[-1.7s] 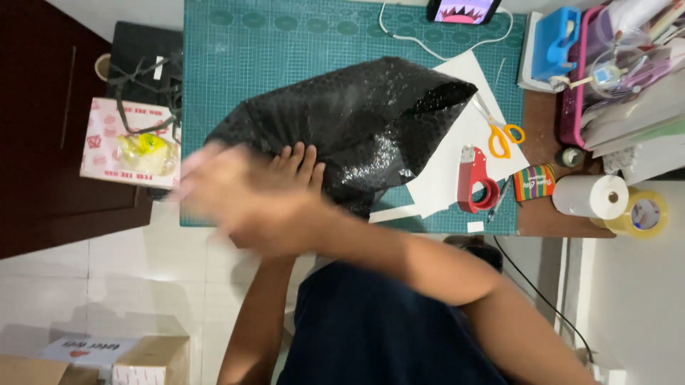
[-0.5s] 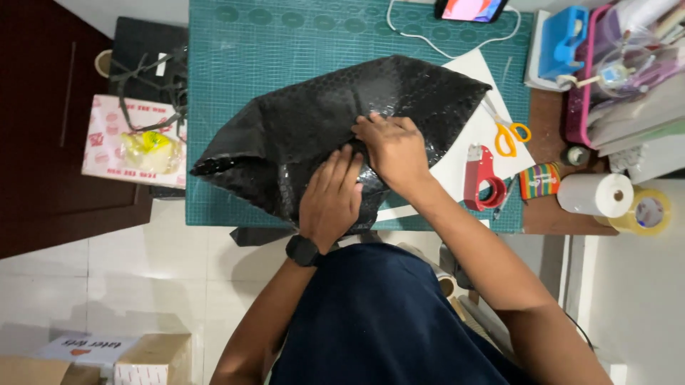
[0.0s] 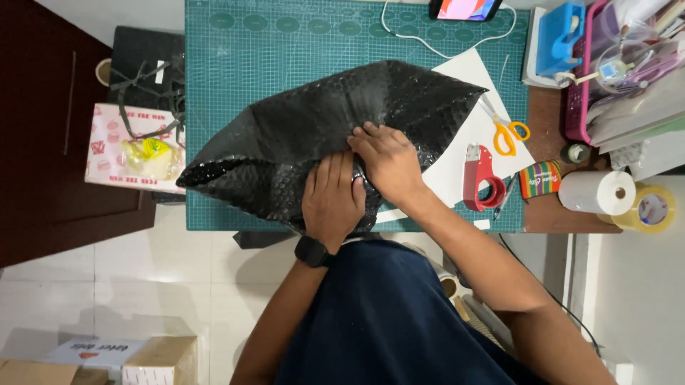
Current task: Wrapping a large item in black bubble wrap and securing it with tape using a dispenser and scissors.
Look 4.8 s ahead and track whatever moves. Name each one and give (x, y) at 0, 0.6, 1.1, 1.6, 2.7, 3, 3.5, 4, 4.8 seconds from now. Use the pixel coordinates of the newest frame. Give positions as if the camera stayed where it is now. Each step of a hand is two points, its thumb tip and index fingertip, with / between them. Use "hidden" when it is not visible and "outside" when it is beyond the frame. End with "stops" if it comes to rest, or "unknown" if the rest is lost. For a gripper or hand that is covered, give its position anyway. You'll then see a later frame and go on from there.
black bubble-wrapped package: (334, 139) (336, 139) (344, 139) (345, 142) (332, 152) (331, 154) (338, 148) (340, 145) (355, 143)
red tape dispenser: (481, 180) (481, 180) (481, 180) (482, 177) (334, 76) (333, 93) (410, 169) (437, 233) (454, 209)
left hand: (360, 177)/(351, 150) (346, 163)/(343, 140) (363, 176)/(353, 152) (366, 168)/(356, 148) (360, 160)/(358, 150) (360, 160)/(358, 150) (365, 157)/(360, 147) (367, 157)/(362, 148) (417, 180)/(411, 131)
right hand: (356, 144)/(350, 142) (358, 166)/(351, 142) (344, 186)/(333, 166) (462, 191)/(485, 179) (339, 86)/(336, 53) (321, 94)/(338, 80) (409, 200)/(413, 160) (438, 265)/(442, 228) (447, 215)/(447, 197)

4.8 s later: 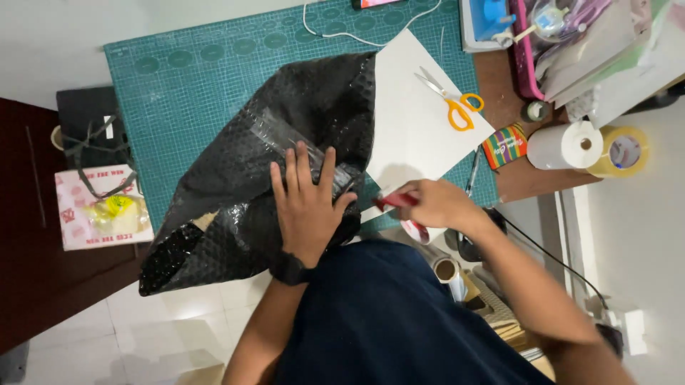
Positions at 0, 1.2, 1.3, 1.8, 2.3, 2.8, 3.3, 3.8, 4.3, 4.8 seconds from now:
black bubble-wrapped package: (278, 171) (256, 175) (252, 179) (249, 185) (251, 186) (248, 195) (233, 209) (221, 226) (227, 207) (243, 205)
red tape dispenser: (405, 207) (434, 141) (434, 141) (434, 141) (434, 141) (434, 140) (277, 114) (216, 157) (307, 222) (316, 222)
left hand: (355, 190)/(329, 147) (286, 114)/(306, 101) (270, 136)/(285, 132) (261, 172)/(273, 166) (282, 172)/(271, 165) (284, 179)/(265, 164) (277, 183)/(261, 162) (274, 185)/(259, 175) (278, 182)/(259, 165) (295, 120)/(277, 88)
right hand: (397, 216)/(398, 195) (325, 148)/(315, 124) (312, 163)/(296, 141) (291, 199)/(275, 170) (303, 200)/(285, 181) (431, 159)/(442, 139) (303, 133)/(292, 82) (212, 148)/(227, 131) (324, 248)/(326, 205) (327, 249)/(327, 200)

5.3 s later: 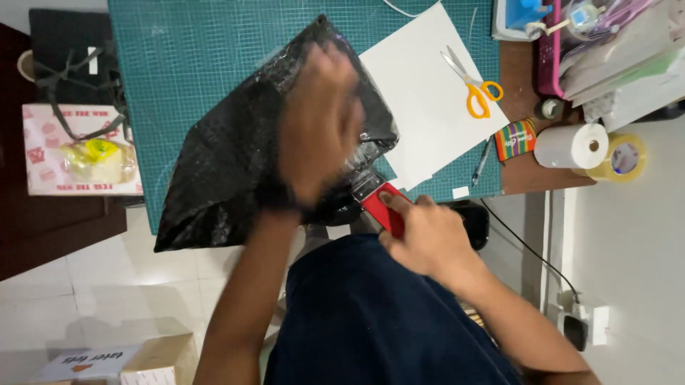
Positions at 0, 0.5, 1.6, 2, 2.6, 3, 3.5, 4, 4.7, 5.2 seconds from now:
black bubble-wrapped package: (280, 144) (284, 147) (289, 137) (280, 142) (305, 133) (305, 133) (292, 141) (310, 135) (282, 146) (295, 140)
red tape dispenser: (382, 205) (408, 201) (407, 214) (439, 225) (415, 197) (414, 182) (396, 170) (411, 200) (432, 208) (425, 184)
left hand: (360, 107)/(355, 69) (381, 181)/(388, 159) (380, 171)/(380, 159) (389, 173)/(377, 155) (386, 143)/(384, 153) outside (297, 10)/outside (350, 23)/(337, 15) (403, 166)/(378, 160) (391, 139)/(387, 139)
right hand: (385, 234)/(387, 195) (387, 217)/(386, 191) (401, 225)/(409, 216) (435, 245)/(438, 218) (414, 232)/(421, 190) (407, 220)/(416, 177) (392, 202)/(397, 160) (417, 233)/(413, 193) (441, 240)/(432, 200) (422, 216)/(429, 179)

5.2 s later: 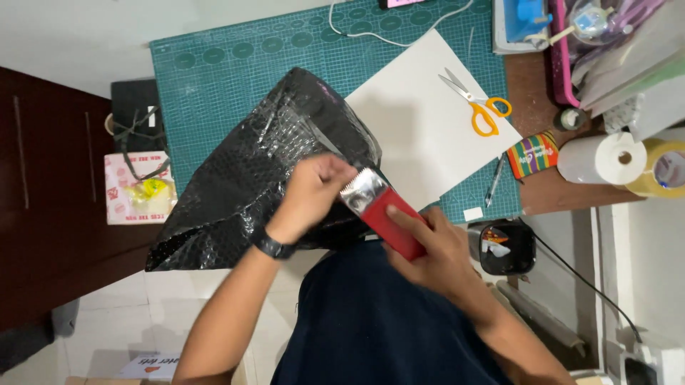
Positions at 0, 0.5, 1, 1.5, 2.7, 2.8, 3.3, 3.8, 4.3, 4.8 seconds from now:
black bubble-wrapped package: (273, 180) (273, 180) (276, 173) (273, 175) (264, 178) (272, 170) (278, 157) (255, 157) (256, 148) (264, 135)
red tape dispenser: (385, 214) (383, 187) (387, 192) (404, 205) (454, 162) stops
left hand: (356, 172)/(355, 172) (279, 72)/(277, 80) (340, 83)/(327, 72) (390, 178)/(385, 166) (235, 112)/(247, 135) (219, 123)/(238, 148) (309, 284)/(281, 224) (291, 220)/(282, 206) (272, 185)/(264, 181) (268, 166)/(256, 160)
right hand: (388, 245)/(389, 209) (383, 214)/(387, 175) (389, 220)/(391, 181) (398, 211)/(391, 192) (324, 145)/(363, 124) (310, 117)/(345, 95) (337, 279)/(311, 223) (291, 218)/(292, 202) (281, 178)/(283, 167) (275, 155)/(281, 153)

